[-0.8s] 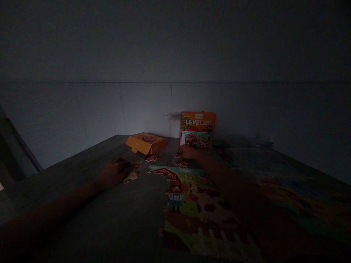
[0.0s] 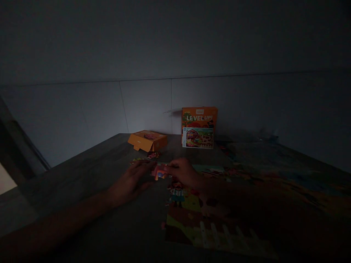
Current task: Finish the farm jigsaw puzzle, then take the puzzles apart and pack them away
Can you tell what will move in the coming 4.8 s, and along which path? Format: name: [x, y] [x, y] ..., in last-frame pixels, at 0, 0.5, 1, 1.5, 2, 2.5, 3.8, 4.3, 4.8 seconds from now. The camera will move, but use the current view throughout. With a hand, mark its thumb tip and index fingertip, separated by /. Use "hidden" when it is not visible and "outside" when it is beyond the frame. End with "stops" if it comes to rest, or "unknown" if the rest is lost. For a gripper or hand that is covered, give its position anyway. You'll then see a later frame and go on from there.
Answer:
red puzzle piece with blue and orange patch: [161, 172] [155, 178] [156, 175] [162, 172] [164, 175] [162, 173] [160, 177] [156, 175] [155, 176]
left hand: [151, 183]/[157, 165] [143, 182]/[157, 178] [149, 176]/[152, 171] [159, 174]/[162, 168] [161, 174]/[164, 175] [163, 179]/[163, 174] [158, 178]/[158, 175] [155, 175]/[158, 176] [152, 176]/[153, 176]
right hand: [162, 168]/[165, 176] [160, 177]/[157, 167] [159, 176]/[163, 175] [169, 167]/[167, 164] [175, 172]/[170, 169] [170, 174]/[170, 167] [174, 168]/[171, 168] stops

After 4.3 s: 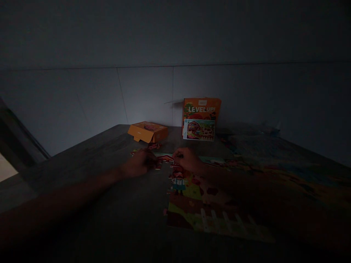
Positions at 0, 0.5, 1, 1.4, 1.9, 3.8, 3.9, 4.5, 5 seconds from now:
left hand: [156, 164]/[159, 166] [153, 165]/[154, 165] [156, 165]/[157, 161] [153, 163]/[152, 164] unknown
right hand: [175, 159]/[172, 159] [175, 159]/[172, 159] [175, 159]/[172, 159] [175, 160]/[172, 160] [174, 161]/[170, 161] [175, 165]/[162, 162] [174, 166]/[161, 161] [213, 128]/[210, 125] [221, 176]/[224, 166]

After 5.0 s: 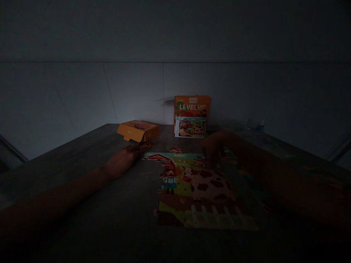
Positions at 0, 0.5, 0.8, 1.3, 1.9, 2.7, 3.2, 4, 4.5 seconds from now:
red puzzle piece with white barn window: [176, 150] hidden hidden hidden hidden hidden hidden [175, 150] [172, 156]
left hand: [140, 157]/[144, 156] [150, 162]/[154, 159] [152, 174]/[161, 170] [151, 170]/[156, 169] [151, 168]/[156, 157] [152, 168]/[160, 166] [152, 167]/[157, 165] stops
right hand: [211, 171]/[214, 162] [168, 167]/[171, 161] [162, 170]/[162, 162] [163, 169]/[165, 166] [163, 166]/[167, 166] [171, 163]/[170, 166] [172, 163]/[162, 162] [173, 152]/[174, 150] [168, 162]/[166, 155]

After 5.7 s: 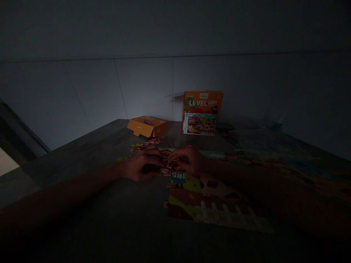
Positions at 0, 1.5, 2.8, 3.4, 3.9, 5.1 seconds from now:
left hand: [158, 174]/[166, 170] [163, 173]/[162, 167] [126, 162]/[128, 156] [146, 182]/[158, 171] stops
right hand: [179, 164]/[168, 162] [168, 175]/[164, 169] [165, 168]/[165, 160] [181, 170]/[175, 162] [181, 170]/[180, 165] [181, 173]/[180, 168]

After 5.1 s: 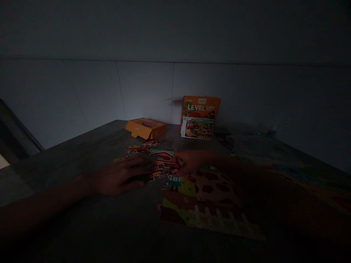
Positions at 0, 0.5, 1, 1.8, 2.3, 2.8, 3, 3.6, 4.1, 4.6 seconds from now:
red puzzle piece with white barn window: [157, 172] [157, 172] [157, 172] [155, 176] [154, 182] [154, 188] [155, 187] [145, 161] [145, 162] [148, 162]
left hand: [142, 183]/[155, 173] [142, 183]/[156, 172] [132, 156]/[136, 149] [145, 175]/[150, 162] [143, 188]/[150, 178] [144, 197]/[149, 183] [144, 196]/[148, 182] [141, 162]/[142, 159] [145, 167]/[151, 163] [144, 165]/[149, 155]
right hand: [177, 176]/[176, 171] [172, 167]/[175, 164] [170, 157]/[172, 158] [159, 178]/[155, 169] [167, 164]/[167, 159] stops

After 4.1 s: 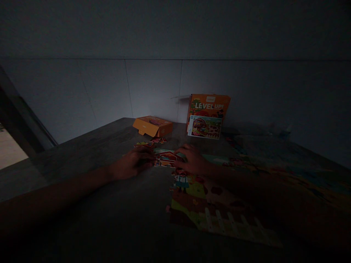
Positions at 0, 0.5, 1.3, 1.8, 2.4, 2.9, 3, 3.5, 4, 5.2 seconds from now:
red and yellow puzzle piece: [146, 147] [146, 147] [146, 147] [146, 147] [146, 147] [146, 147] [146, 147] [145, 149] [141, 150] [149, 167]
left hand: [153, 164]/[159, 160] [152, 162]/[156, 153] [152, 163]/[159, 159] [150, 163]/[159, 159] [152, 169]/[164, 160] unknown
right hand: [174, 164]/[175, 155] [174, 163]/[174, 155] [174, 164]/[165, 160] [175, 163]/[165, 160] [175, 162]/[167, 152] [174, 163]/[171, 161] stops

